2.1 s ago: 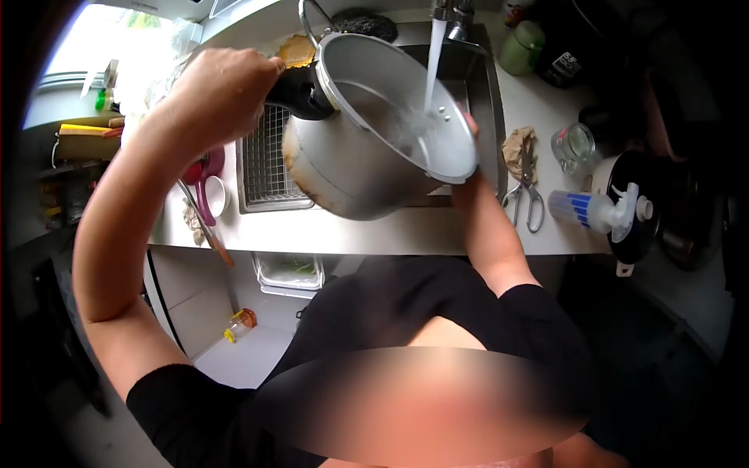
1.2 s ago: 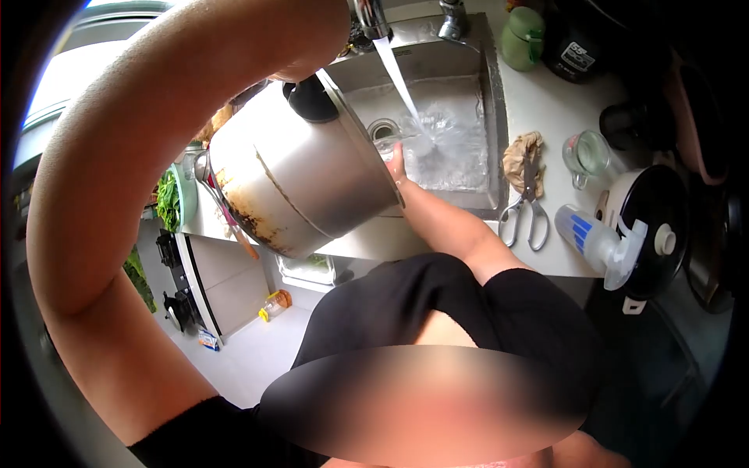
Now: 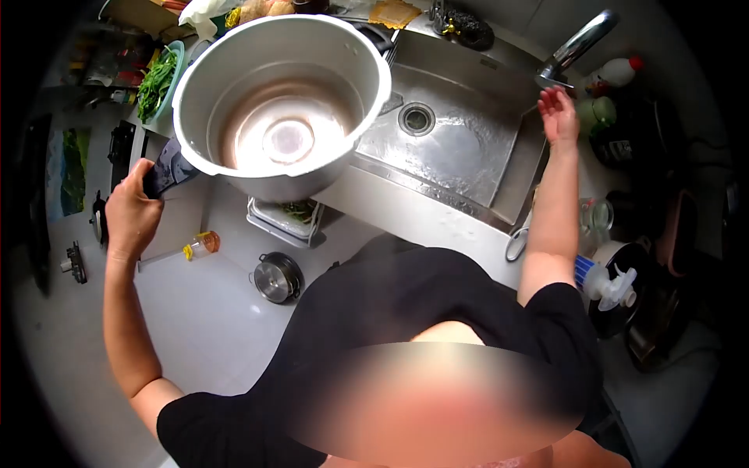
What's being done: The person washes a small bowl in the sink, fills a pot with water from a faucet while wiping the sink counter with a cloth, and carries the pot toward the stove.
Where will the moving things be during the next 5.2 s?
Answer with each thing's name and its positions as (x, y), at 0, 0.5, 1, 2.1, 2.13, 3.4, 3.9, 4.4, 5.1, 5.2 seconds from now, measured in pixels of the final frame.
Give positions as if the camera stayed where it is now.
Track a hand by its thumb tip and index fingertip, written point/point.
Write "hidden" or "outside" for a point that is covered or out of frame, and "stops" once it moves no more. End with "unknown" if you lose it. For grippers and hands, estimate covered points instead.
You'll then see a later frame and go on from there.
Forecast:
large metal pressure cooker pot: (282, 108) (289, 76) (300, 71) (300, 62) (299, 61) (303, 74) (301, 72) (318, 84) (360, 74) (353, 73)
gray dishcloth: (391, 102) (391, 102) (389, 100) (396, 19) (391, 7) stops
left hand: (151, 192)/(151, 173) (228, 178)/(222, 162) (255, 162)/(247, 150) (258, 163)/(246, 149) (258, 163)/(246, 150) (276, 169)/(260, 158) (271, 166)/(274, 166) (278, 203)/(279, 191) (294, 249)/(281, 227) (292, 249)/(279, 230)
right hand: (561, 92)/(552, 88) (426, 141)/(422, 132) (380, 120)/(377, 109) (386, 52)/(393, 44) (389, 59)/(399, 54) (403, 147)/(411, 129) (388, 103)/(394, 106) (374, 123)/(376, 116) (363, 117)/(340, 117) (366, 118)/(342, 117)

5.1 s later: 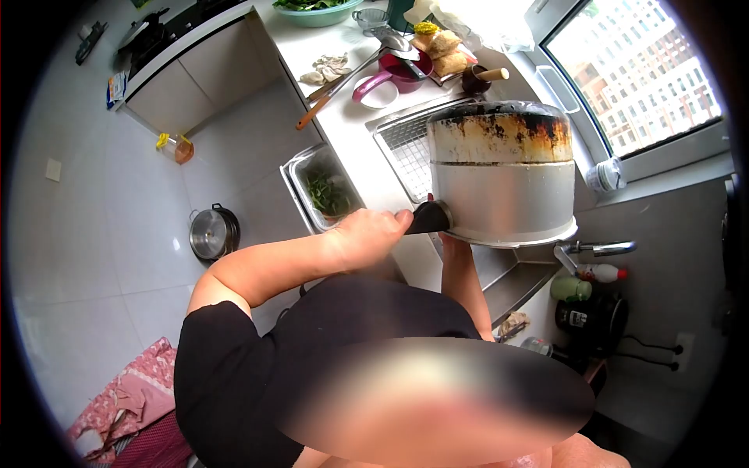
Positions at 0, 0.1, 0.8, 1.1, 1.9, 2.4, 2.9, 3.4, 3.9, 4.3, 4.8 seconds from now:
large metal pressure cooker pot: (501, 173) (501, 169) (474, 133) (466, 119) stops
small white bowl: (377, 94) (377, 94) (377, 94) (377, 94) (377, 94) (375, 107) (358, 176) (501, 238) (520, 249) (509, 255) (512, 253)
left hand: (383, 242)/(394, 219) (384, 241)/(392, 219) (409, 202)/(413, 191) (410, 181)/(414, 171) (371, 99)/(372, 110) (365, 117)/(360, 119) (339, 186)/(340, 177) (486, 230)/(483, 225) (511, 240)/(501, 238) (491, 250)/(489, 251) (502, 241)/(491, 244)
right hand: (474, 195)/(460, 181) (478, 199)/(464, 183) (492, 194)/(485, 187) (492, 168)/(490, 162) (506, 149)/(504, 148) (513, 156)/(504, 155) (519, 208)/(514, 208) (555, 260)/(571, 258) (545, 264)/(556, 260) (518, 267)/(517, 260) (508, 266)/(504, 259)

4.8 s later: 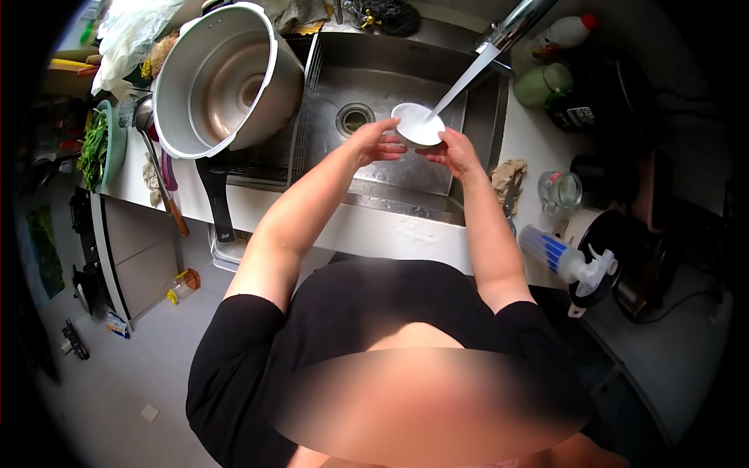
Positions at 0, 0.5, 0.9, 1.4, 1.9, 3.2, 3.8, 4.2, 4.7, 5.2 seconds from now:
large metal pressure cooker pot: (225, 81) (225, 81) (225, 81) (225, 81) (225, 81) (225, 81) (225, 81) (220, 80) (258, 115) (278, 93)
small white bowl: (418, 125) (427, 115) (386, 105) (366, 141) (335, 209) (147, 134) (135, 143) stops
left hand: (398, 119)/(398, 127) (411, 115)/(405, 111) (380, 134)/(383, 102) (369, 165)/(362, 132) (310, 220)/(319, 206) (142, 149)/(146, 144) (191, 205)/(213, 199) (229, 191)/(224, 198) (247, 262)/(237, 263) (268, 234)/(254, 245)
right hand: (437, 133)/(427, 127) (447, 123)/(445, 117) (508, 65)/(499, 64) (417, 137)/(414, 110) (405, 150)/(400, 138) (354, 196)/(362, 180) (371, 53)/(379, 50) (363, 14)/(380, 17) (365, 12)/(378, 17) (376, 21)/(365, 25)

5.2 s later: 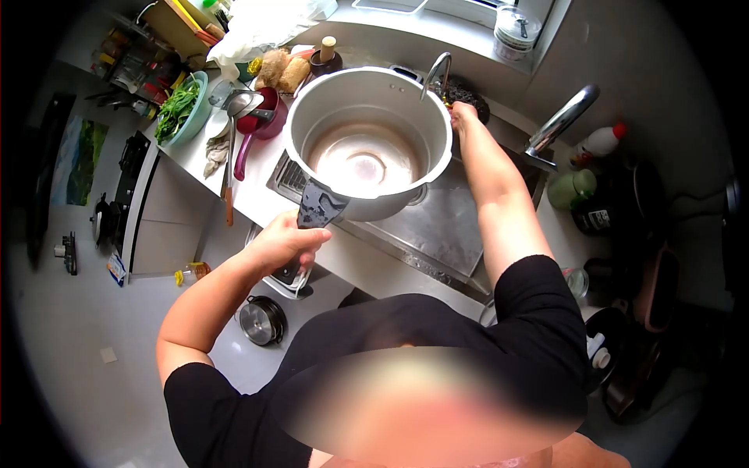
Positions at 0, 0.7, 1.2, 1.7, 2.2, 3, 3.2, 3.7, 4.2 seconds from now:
large metal pressure cooker pot: (367, 138) (365, 136) (358, 131) (348, 131) (350, 131) (352, 127) (353, 126) (363, 121) (365, 127)
thin gooseneck faucet: (442, 63) (441, 61) (428, 57) (420, 54) (431, 56) stops
left hand: (330, 235)/(315, 239) (314, 232)/(308, 229) (302, 222)/(292, 224) (292, 216)/(286, 214) (294, 215)/(286, 213) (292, 214)/(278, 206) (293, 212)/(279, 202) (296, 215)/(279, 205) (295, 214)/(280, 198)
right hand: (452, 107)/(443, 107) (466, 96)/(465, 101) (418, 70)/(427, 46) (401, 67)/(425, 47) (463, 124)/(465, 137) (426, 206)/(439, 190) (446, 160)/(446, 152) (428, 125)/(414, 116) (417, 126)/(409, 117)

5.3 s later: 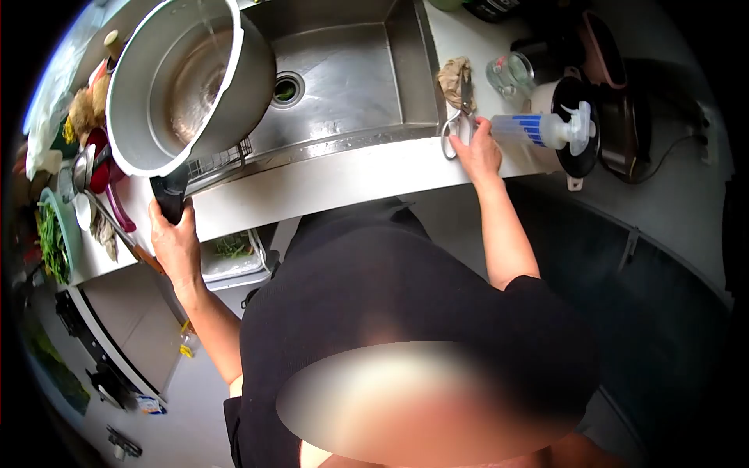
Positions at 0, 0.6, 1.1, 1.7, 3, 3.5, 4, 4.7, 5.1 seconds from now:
large metal pressure cooker pot: (190, 84) (192, 81) (192, 89) (192, 137) (171, 137) (186, 140) (183, 102) (192, 79) (191, 81)
metal kitchen scissors: (465, 115) (480, 142) (484, 133) stops
beige wiping cloth: (455, 81) (455, 81) (448, 76) (281, 163) (154, 250) (284, 159) (288, 188) (304, 152) (462, 87)
left hand: (185, 200)/(162, 196) (184, 201)/(163, 199) (185, 201)/(165, 200) (181, 204)/(160, 204) (173, 210)/(151, 203) (176, 205)/(150, 205) stops
right hand: (454, 134)/(480, 120) (469, 161)/(485, 152) (439, 86)/(445, 62) (291, 198)/(272, 175) (164, 259)/(148, 252) (283, 181)/(267, 165) (294, 206)/(275, 192) (306, 167)/(294, 159) (445, 84)/(469, 72)

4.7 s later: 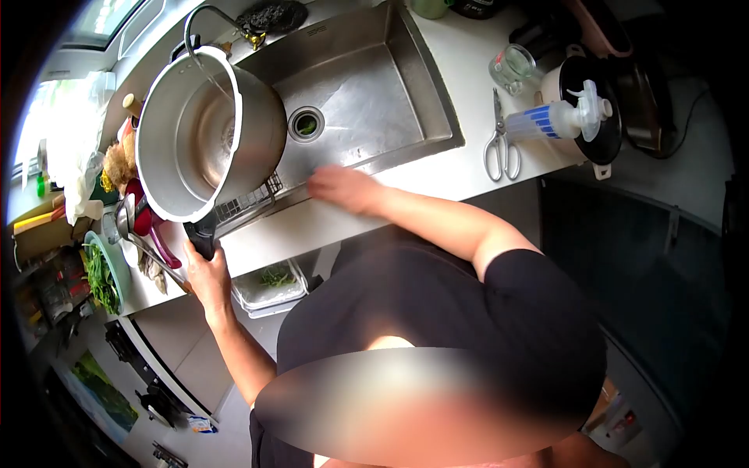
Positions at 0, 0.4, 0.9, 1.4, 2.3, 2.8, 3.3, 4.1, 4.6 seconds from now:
beige wiping cloth: (324, 184) (468, 92) (418, 38) (391, 7) outside (380, 15) hidden hidden hidden
right hand: (327, 198)/(315, 191) (449, 94)/(469, 76) (415, 43)/(417, 27) (380, 5)/outside outside (385, 22)/(375, 9) outside (449, 22)/(448, 15) (448, 14)/(452, 8)

